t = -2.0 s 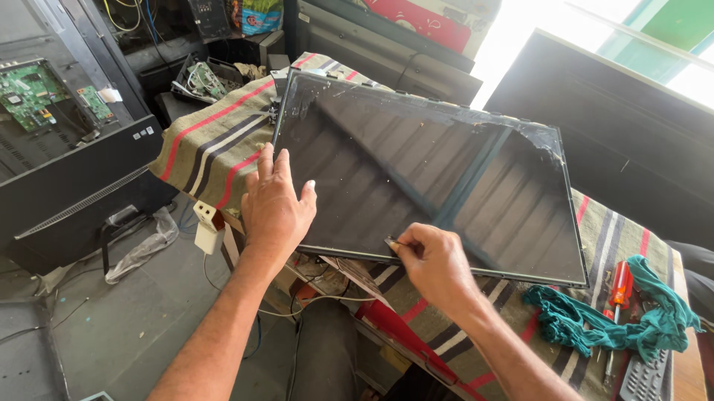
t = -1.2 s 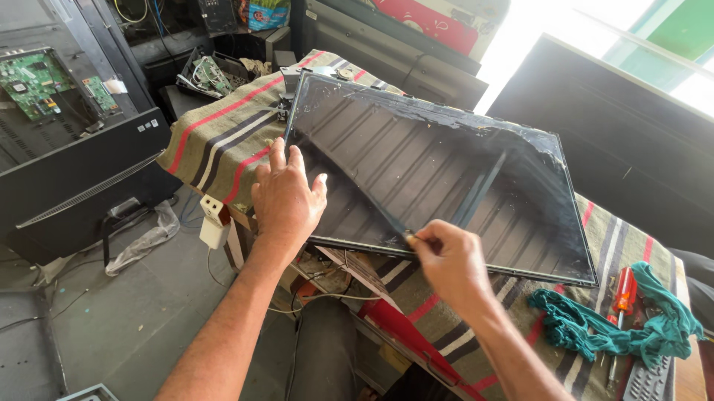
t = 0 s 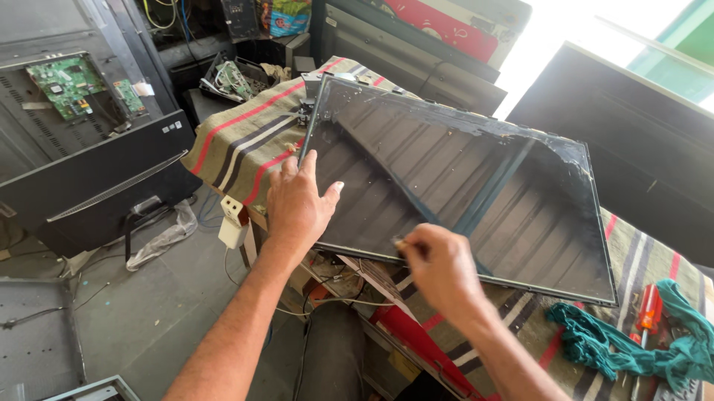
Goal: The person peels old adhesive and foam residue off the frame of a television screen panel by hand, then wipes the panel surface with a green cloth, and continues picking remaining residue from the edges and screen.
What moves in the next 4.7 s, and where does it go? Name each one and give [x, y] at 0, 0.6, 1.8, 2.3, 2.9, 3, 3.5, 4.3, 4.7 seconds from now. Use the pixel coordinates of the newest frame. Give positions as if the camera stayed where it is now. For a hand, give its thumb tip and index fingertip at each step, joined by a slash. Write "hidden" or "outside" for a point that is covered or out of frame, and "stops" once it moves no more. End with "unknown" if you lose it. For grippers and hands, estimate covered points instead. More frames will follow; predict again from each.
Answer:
small metal razor blade: [398, 243] [377, 244] [366, 241] [312, 241] [310, 241] [311, 238] [301, 225] [303, 224] [296, 226]
left hand: [338, 185]/[308, 150] [337, 188]/[291, 131] [335, 185]/[295, 143] [329, 179]/[301, 144] [324, 171]/[304, 145] [322, 169]/[305, 143] [311, 161]/[310, 145] stops
right hand: [401, 244]/[405, 244] [386, 244]/[389, 242] [376, 241]/[377, 239] [321, 244]/[324, 241] [318, 241]/[324, 240] [318, 237]/[324, 233] [307, 229]/[313, 226] [310, 225]/[316, 224] [304, 223]/[310, 224]

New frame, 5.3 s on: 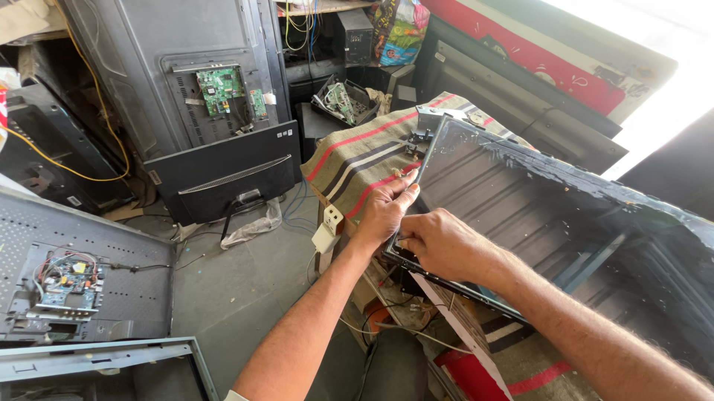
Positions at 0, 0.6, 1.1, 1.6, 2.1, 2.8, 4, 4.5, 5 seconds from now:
small metal razor blade: [398, 242] [397, 245] [398, 242] [392, 243] [391, 250] [390, 246] [503, 301] [606, 344] [621, 340]
left hand: [416, 188]/[417, 171] [418, 189]/[420, 171] [417, 187]/[418, 171] [415, 188]/[417, 172] [413, 188]/[415, 172] [414, 188]/[415, 172] [406, 189]/[408, 173] [396, 182]/[397, 168] [463, 223]/[462, 177]
right hand: [402, 245]/[413, 245] [399, 245]/[407, 246] [402, 246]/[406, 244] [401, 247]/[406, 244] [400, 250]/[403, 248] [401, 249]/[403, 246] [505, 309]/[519, 303] [604, 345]/[625, 347] [624, 343]/[634, 348]

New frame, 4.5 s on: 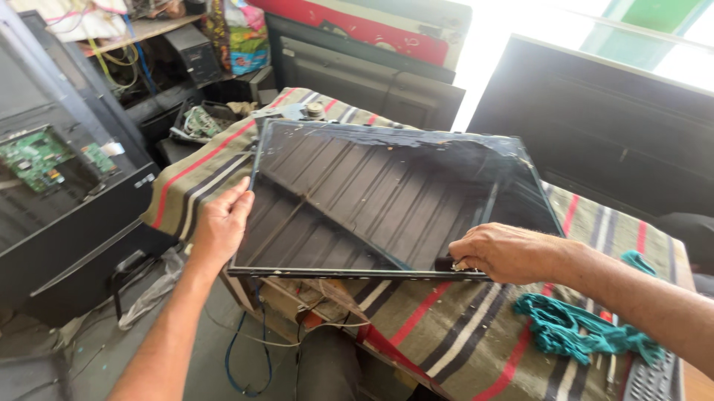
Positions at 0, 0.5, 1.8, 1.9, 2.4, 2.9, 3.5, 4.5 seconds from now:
small metal razor blade: [459, 265] [467, 258] [546, 252] [545, 251] [550, 250] [551, 251] [531, 250] [515, 209]
left hand: [250, 195]/[248, 180] [310, 213]/[295, 172] [439, 268]/[465, 239] [447, 270]/[465, 239] [443, 267]/[464, 239] [443, 267]/[457, 238] [438, 271]/[452, 241] [434, 277]/[443, 245]
right hand: [457, 267]/[472, 261] [468, 259]/[478, 259] [548, 252]/[557, 253] [552, 253]/[559, 254] [552, 249]/[558, 249] [548, 250]/[551, 252] [530, 248]/[531, 252] [512, 207]/[518, 209]

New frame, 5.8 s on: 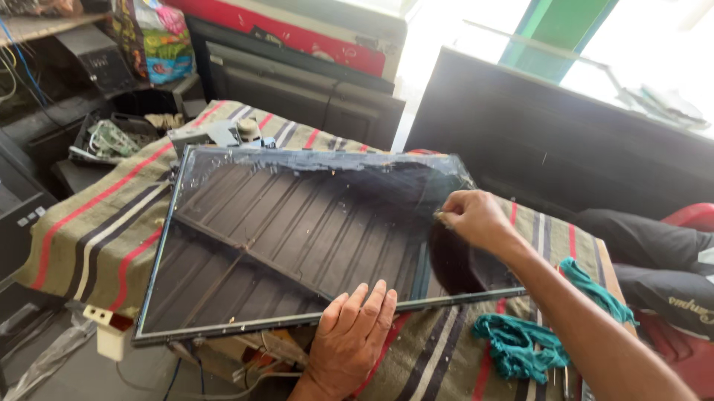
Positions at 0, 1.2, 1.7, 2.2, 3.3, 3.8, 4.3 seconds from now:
small metal razor blade: [442, 217] [411, 225] [440, 194] [421, 218] [399, 220] [436, 201] [458, 217]
right hand: [438, 224]/[441, 224] [428, 212]/[423, 211] [435, 198]/[431, 201] [429, 213]/[427, 210] [400, 224]/[401, 209] [439, 193]/[441, 181] [462, 219]/[461, 214]

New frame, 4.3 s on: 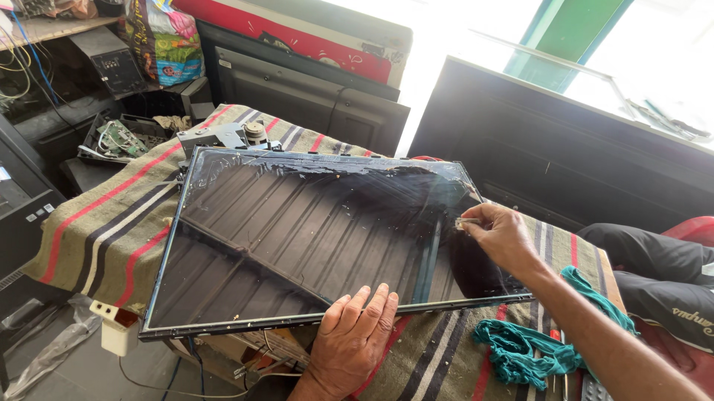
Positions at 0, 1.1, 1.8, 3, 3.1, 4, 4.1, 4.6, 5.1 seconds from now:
small metal razor blade: [461, 224] [433, 219] [409, 210] [367, 223] [358, 227] [355, 196] [345, 208] [355, 194] [333, 205]
right hand: [464, 226]/[464, 221] [437, 217]/[433, 217] [402, 219]/[403, 217] [370, 220]/[372, 220] [365, 221]/[366, 218] [353, 202]/[354, 200] [353, 201]/[352, 201] [350, 201]/[353, 200] [336, 210]/[336, 209]

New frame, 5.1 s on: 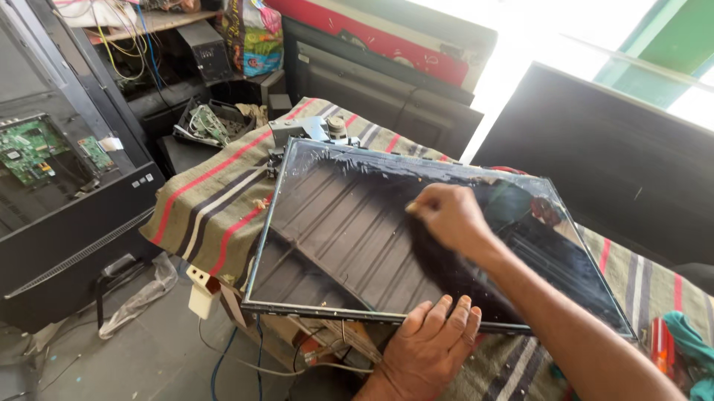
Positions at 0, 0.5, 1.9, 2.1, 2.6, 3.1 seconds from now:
small metal razor blade: [411, 207] [379, 227] [360, 207] [360, 178] [351, 188] [348, 174]
left hand: [472, 336]/[476, 309] [470, 335]/[473, 307] [474, 324]/[477, 305] [474, 320]/[476, 309] [473, 318]/[475, 306] [478, 322]/[482, 311]
right hand: [413, 212]/[412, 212] [388, 216]/[395, 215] [363, 203]/[366, 201] [356, 187]/[359, 185] [356, 186]/[358, 184] [351, 181]/[356, 179]

